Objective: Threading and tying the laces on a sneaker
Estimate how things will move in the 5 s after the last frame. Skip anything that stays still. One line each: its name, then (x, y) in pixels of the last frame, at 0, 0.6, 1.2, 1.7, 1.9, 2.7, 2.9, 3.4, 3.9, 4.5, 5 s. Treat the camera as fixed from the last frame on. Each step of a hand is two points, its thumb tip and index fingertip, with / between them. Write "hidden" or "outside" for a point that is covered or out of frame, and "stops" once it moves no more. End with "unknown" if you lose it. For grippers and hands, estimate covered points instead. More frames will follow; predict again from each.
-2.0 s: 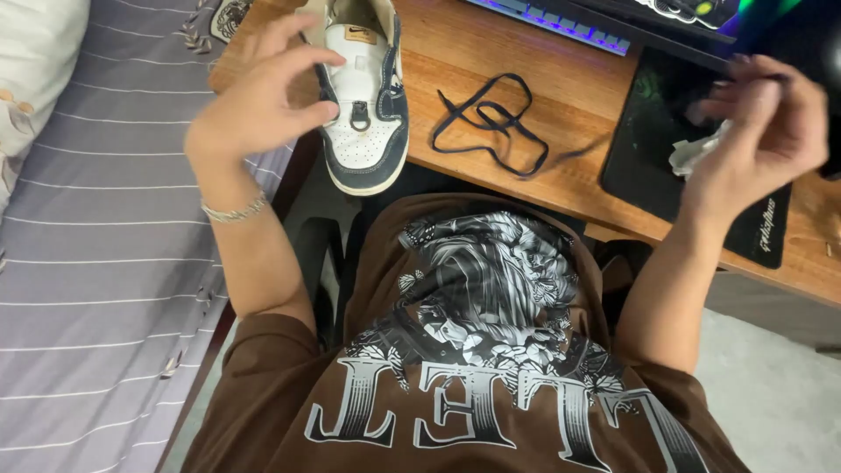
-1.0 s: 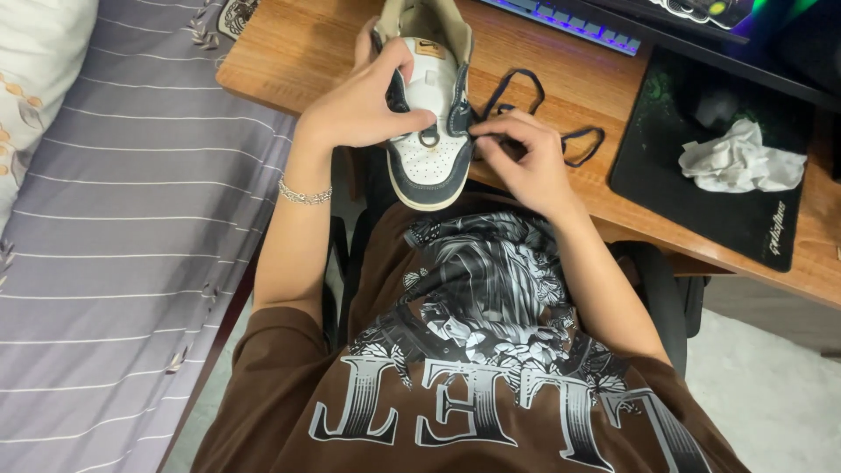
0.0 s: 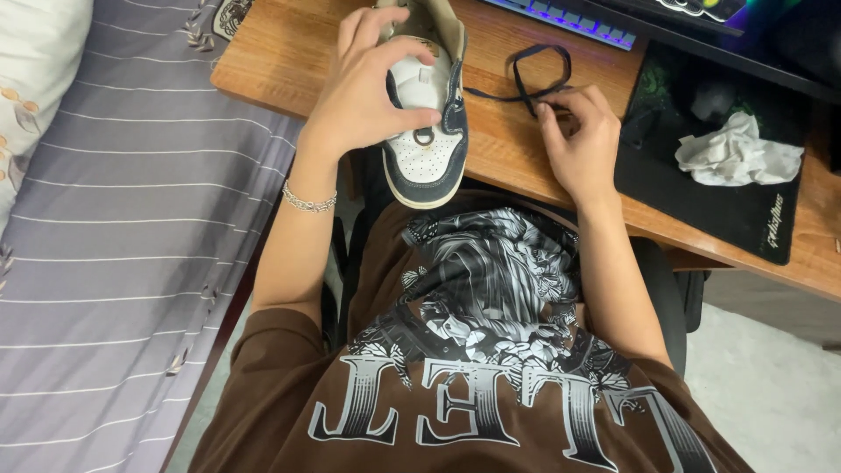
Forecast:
navy shoelace: (532, 89) (533, 89) (533, 90) (559, 102) stops
left hand: (434, 120)/(429, 70) (426, 99)/(426, 72) (421, 73)/(422, 62) (422, 102)/(433, 104) (417, 102)/(424, 103) (403, 93)/(453, 115) (408, 97)/(458, 117) (435, 112)/(453, 122) (445, 127)/(440, 124) (449, 129)/(443, 129) (447, 134)/(437, 136)
right hand: (543, 104)/(543, 104) (541, 110)/(543, 114) (542, 110)/(536, 109) (471, 126)/(470, 122) (470, 124)/(471, 126) (468, 129)/(471, 135) (471, 128)/(474, 135) (470, 128)/(471, 130) (473, 126)/(476, 128) (460, 128)/(466, 134) (450, 143)/(464, 110)

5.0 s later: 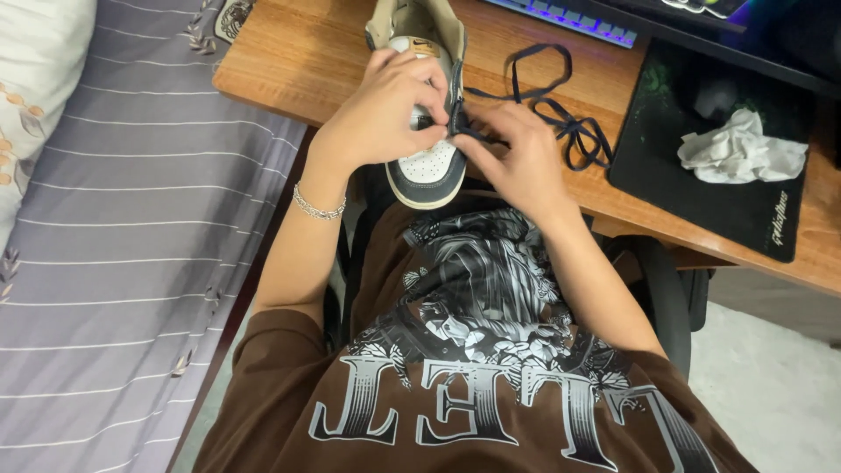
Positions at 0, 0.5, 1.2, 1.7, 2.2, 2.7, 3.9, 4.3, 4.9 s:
white and navy sneaker: (423, 99) (423, 99) (423, 100) (429, 100) (435, 106) (437, 105) (441, 103) (429, 103) (431, 103)
navy shoelace: (557, 105) (540, 111) (553, 114) (559, 125) (586, 132) (599, 141) (555, 111) (526, 105) (566, 107)
left hand: (448, 133)/(437, 136) (439, 122)/(436, 128) (441, 126)/(437, 129) (452, 119)/(451, 124) (475, 120)/(461, 126) (475, 118)/(459, 134) (456, 144)/(454, 126) (468, 132)/(456, 125) (471, 132)/(460, 127)
right hand: (451, 143)/(465, 109) (575, 107)/(560, 77) (604, 73)/(602, 77) (627, 81)/(640, 63) (483, 114)/(489, 112) (496, 101)/(500, 118) (595, 96)/(557, 85) (548, 102)/(548, 97) (501, 130)/(497, 141)

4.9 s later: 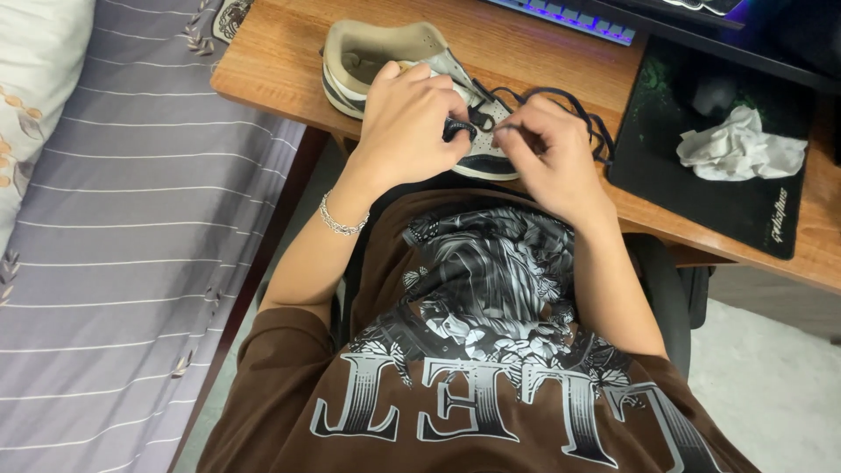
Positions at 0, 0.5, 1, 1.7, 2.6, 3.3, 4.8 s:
navy shoelace: (565, 105) (564, 117) (555, 106) (562, 115) (560, 117) (563, 117) (503, 101)
right hand: (499, 129)/(496, 140) (491, 138)/(496, 144) (483, 145)/(490, 139) (477, 142)/(469, 141) (469, 137)/(463, 131) (476, 143)/(483, 115) (512, 87)/(510, 92)

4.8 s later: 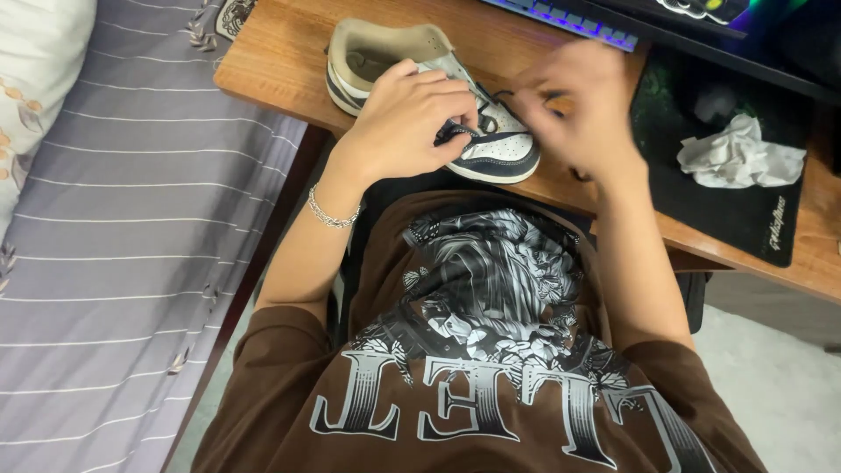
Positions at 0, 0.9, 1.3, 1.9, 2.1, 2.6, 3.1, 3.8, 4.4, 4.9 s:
navy shoelace: (506, 102) (576, 117) (586, 130) (584, 128) (579, 128) (576, 129) (576, 128) (576, 127) (574, 127) (566, 133)
left hand: (468, 132)/(459, 133) (457, 140)/(447, 147) (476, 109)/(451, 111) (458, 101)/(436, 116) (459, 102)/(440, 110) (468, 98)/(457, 112) (479, 97)/(471, 100) (479, 96)/(471, 104) (461, 85)/(447, 97) (423, 38)/(413, 51)
right hand: (516, 89)/(514, 93) (467, 124)/(470, 126) (473, 99)/(470, 96) (470, 114)/(472, 114) (491, 93)/(488, 99) (488, 99)/(481, 104) (485, 99)/(477, 103) (480, 107)/(476, 107) (444, 158)/(471, 86) (448, 159)/(472, 91)

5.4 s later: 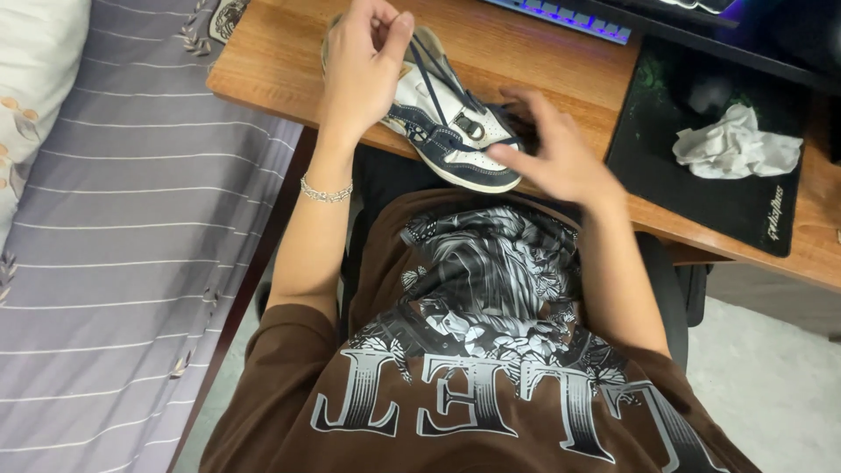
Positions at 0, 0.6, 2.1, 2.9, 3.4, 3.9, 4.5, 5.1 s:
white and navy sneaker: (423, 105) (423, 105) (423, 105) (423, 105) (423, 113) (426, 127) stops
navy shoelace: (453, 89) (549, 116) (566, 146) (564, 145) (576, 144) (452, 100) (400, 88) (359, 80)
left hand: (405, 17)/(399, 34) (408, 23)/(399, 37) (420, 23)/(410, 39) (443, 52)/(450, 52) (443, 62)/(441, 72) (433, 53)/(417, 80) unknown
right hand: (489, 152)/(503, 91) (707, 84)/(729, 64) (431, 76)/(437, 78) (433, 77)/(442, 73) (427, 161)/(465, 81) (441, 180)/(470, 92) (443, 180)/(469, 97) (444, 179)/(468, 101)

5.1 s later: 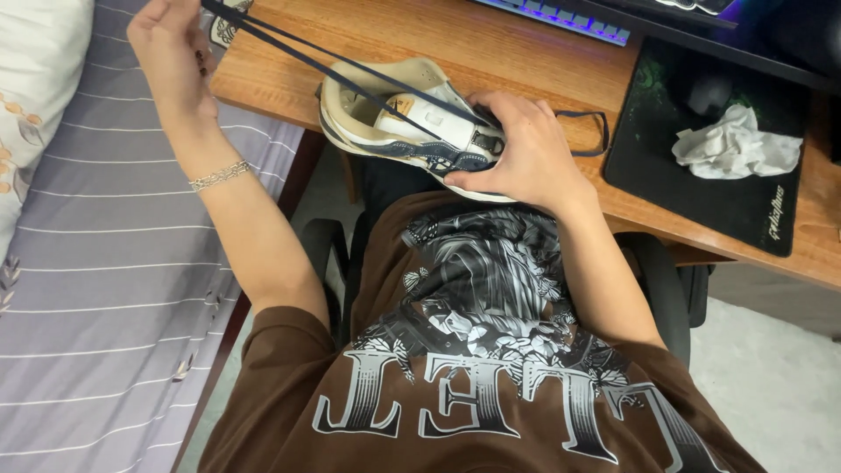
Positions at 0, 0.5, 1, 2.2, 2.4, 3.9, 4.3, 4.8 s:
navy shoelace: (361, 81) (363, 84) (382, 97) (429, 108) (428, 107) (372, 88) (411, 114) (414, 104)
left hand: outside/(181, 31) (219, 21)/(213, 49) (303, 7)/(278, 3) (423, 63)/(370, 93) (421, 65)/(365, 92) (347, 23)/(350, 45) (415, 78)/(398, 95) (425, 73)/(371, 105)

